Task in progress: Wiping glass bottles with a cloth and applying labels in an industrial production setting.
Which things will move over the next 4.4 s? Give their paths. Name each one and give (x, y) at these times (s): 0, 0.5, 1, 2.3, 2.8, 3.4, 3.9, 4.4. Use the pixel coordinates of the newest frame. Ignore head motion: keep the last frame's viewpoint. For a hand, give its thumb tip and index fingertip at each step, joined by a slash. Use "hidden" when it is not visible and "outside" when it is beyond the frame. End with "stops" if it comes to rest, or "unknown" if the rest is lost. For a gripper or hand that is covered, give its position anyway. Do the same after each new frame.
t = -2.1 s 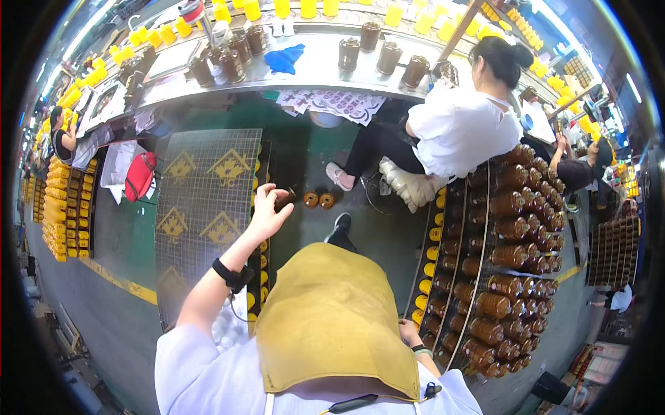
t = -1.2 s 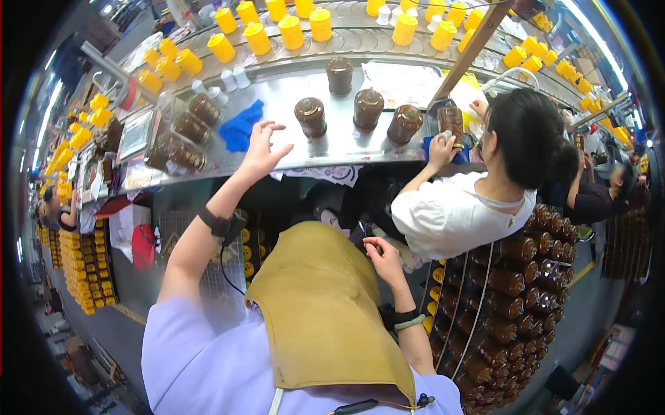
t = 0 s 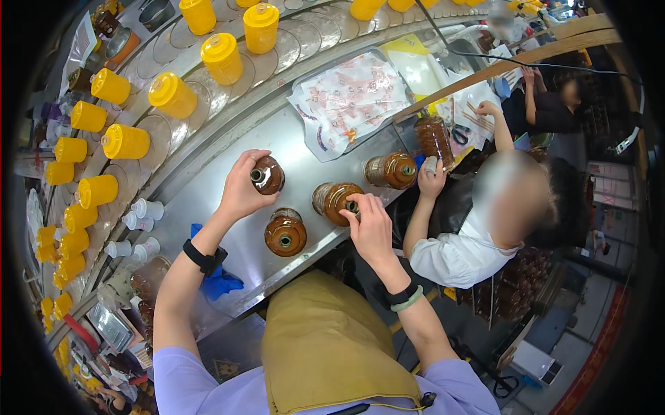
left hand: (274, 192)/(268, 155) (281, 193)/(272, 156) (304, 120)/(291, 125) (286, 119)/(278, 119) (285, 136)/(283, 126) (492, 168)/(506, 144) (533, 46)/(540, 27) outside
right hand: (345, 210)/(353, 200) (336, 202)/(345, 192) (331, 200)/(340, 189) (347, 199)/(357, 188) (344, 189)/(353, 171) (408, 285)/(405, 277) (497, 294)/(497, 290) (495, 281)/(494, 278)

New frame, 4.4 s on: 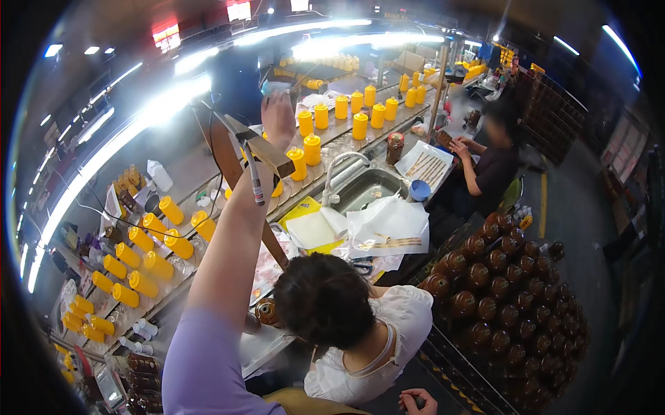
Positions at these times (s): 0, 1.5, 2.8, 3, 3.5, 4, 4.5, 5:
white cloth finger wrap: hidden hidden hidden hidden hidden (220, 330) outside hidden
small dark scraper: (420, 402) (410, 405) (408, 411) (407, 412) outside outside outside hidden
left hand: (286, 104)/(287, 92) (279, 89)/(272, 84) (270, 69)/(269, 70) (267, 73)/(264, 71) (251, 122)/(254, 126) (217, 331)/(221, 316) outside unknown
right hand: (404, 395)/(403, 392) (400, 396)/(398, 393) (397, 404)/(398, 402) (396, 405)/(396, 402) (394, 410)/(394, 405) outside outside unknown

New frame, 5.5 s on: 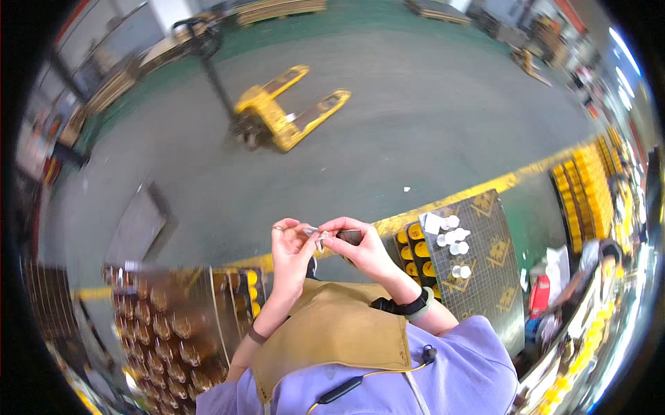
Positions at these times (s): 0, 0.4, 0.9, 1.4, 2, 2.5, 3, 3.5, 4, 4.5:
white cloth finger wrap: (317, 238) (406, 119) (490, 91) (553, 133) (587, 201) (591, 245) (589, 296) (587, 315) (571, 339) (567, 340)
small dark scraper: (350, 238) (421, 133) (497, 100) (553, 140) (587, 202) (595, 244) (582, 316) (568, 339) (564, 349) hidden
left hand: (317, 237)/(297, 221) (403, 116)/(402, 118) (487, 89)/(488, 92) (552, 130)/(552, 131) (586, 199)/(586, 200) (588, 242)/(588, 244) (588, 295)/(587, 295) (586, 314)/(585, 315) (566, 339)/(569, 342) (563, 339)/(568, 342)
right hand: (326, 242)/(320, 231) (410, 121)/(408, 121) (491, 91)/(494, 93) (552, 133)/(551, 136) (588, 201)/(587, 202) (594, 243)/(594, 244) (583, 312)/(583, 312) (571, 338)/(569, 335) (566, 348)/(564, 348) (564, 343)/(558, 351)

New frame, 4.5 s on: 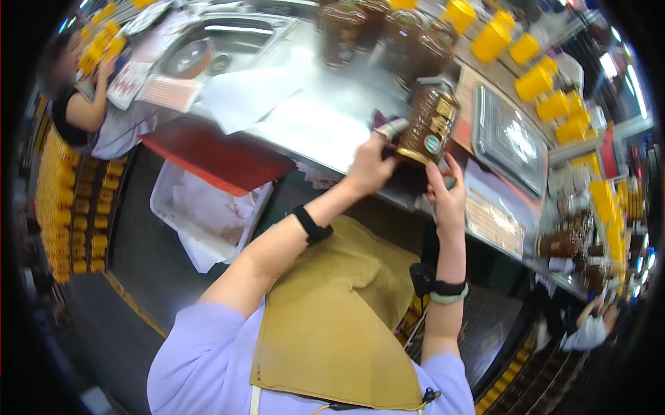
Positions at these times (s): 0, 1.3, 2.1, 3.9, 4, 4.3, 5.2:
brown bottle with gold lettering: (429, 122) (432, 100) hidden (426, 129) stops
white cloth finger wrap: (391, 129) hidden hidden (386, 141) (385, 140) (384, 138) (377, 134)
left hand: (398, 155)/(401, 123) (423, 145)/(419, 117) (407, 152)/(414, 123) (400, 165)/(402, 127) (400, 165)/(402, 127) (399, 165)/(403, 129) (400, 170)/(396, 129)
right hand: (429, 169)/(441, 156) (298, 142)/(307, 130) (354, 122)/(358, 117) (433, 176)/(443, 160) (434, 176)/(445, 159) (432, 176)/(439, 159) (431, 176)/(436, 162)

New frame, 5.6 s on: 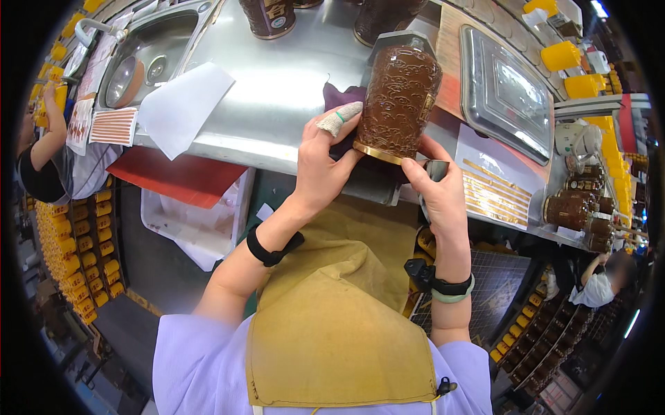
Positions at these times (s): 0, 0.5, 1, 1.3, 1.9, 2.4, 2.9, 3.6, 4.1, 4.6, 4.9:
gold decal strip: hidden hidden (472, 166) (480, 165) (492, 164) (465, 177) (409, 188) (391, 162) (376, 158) (337, 130) (346, 135)
white cloth finger wrap: (339, 118) (345, 121) (335, 113) (341, 119) (337, 120) (340, 119) (370, 141) (349, 117) (331, 115) (292, 97) (306, 100)
small dark scraper: (435, 171) (432, 176) (470, 180) (488, 182) (517, 186) (498, 199) (463, 207) (447, 183) hidden hidden hidden
left hand: (359, 150)/(358, 111) (369, 149)/(366, 104) (346, 145)/(348, 101) (365, 146)/(362, 100) (362, 156)/(354, 106) (366, 152)/(359, 108) (392, 200)/(398, 132) (366, 153)/(369, 122) (341, 154)/(346, 123) (300, 117)/(303, 110) (316, 125)/(320, 108)
right hand: (401, 160)/(414, 134) (410, 164)/(412, 139) (491, 171)/(497, 174) (491, 171)/(496, 171) (501, 175)/(503, 176) (477, 184)/(479, 182) (425, 197)/(427, 190) (416, 168)/(420, 172) (406, 166)/(410, 164) (378, 152)/(383, 151) (385, 153)/(391, 153)

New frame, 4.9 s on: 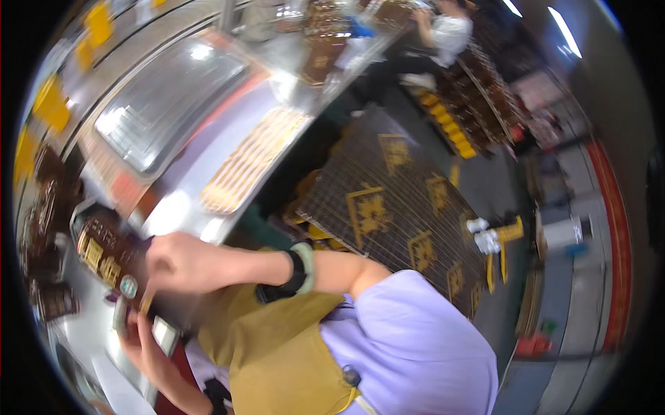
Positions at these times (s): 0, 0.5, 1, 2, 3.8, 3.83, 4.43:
gold decal strip: (146, 302) (161, 299) (103, 391) (77, 324) (167, 286) stops
small dark scraper: hidden (197, 252) (211, 211) (96, 273) (195, 241) stops
left hand: (139, 315)/(129, 304) (147, 328)/(122, 312) unknown
right hand: (155, 287)/(161, 275) (190, 279)/(183, 268) (198, 231)/(191, 221) (93, 307)/(69, 290) (175, 267)/(185, 259) stops

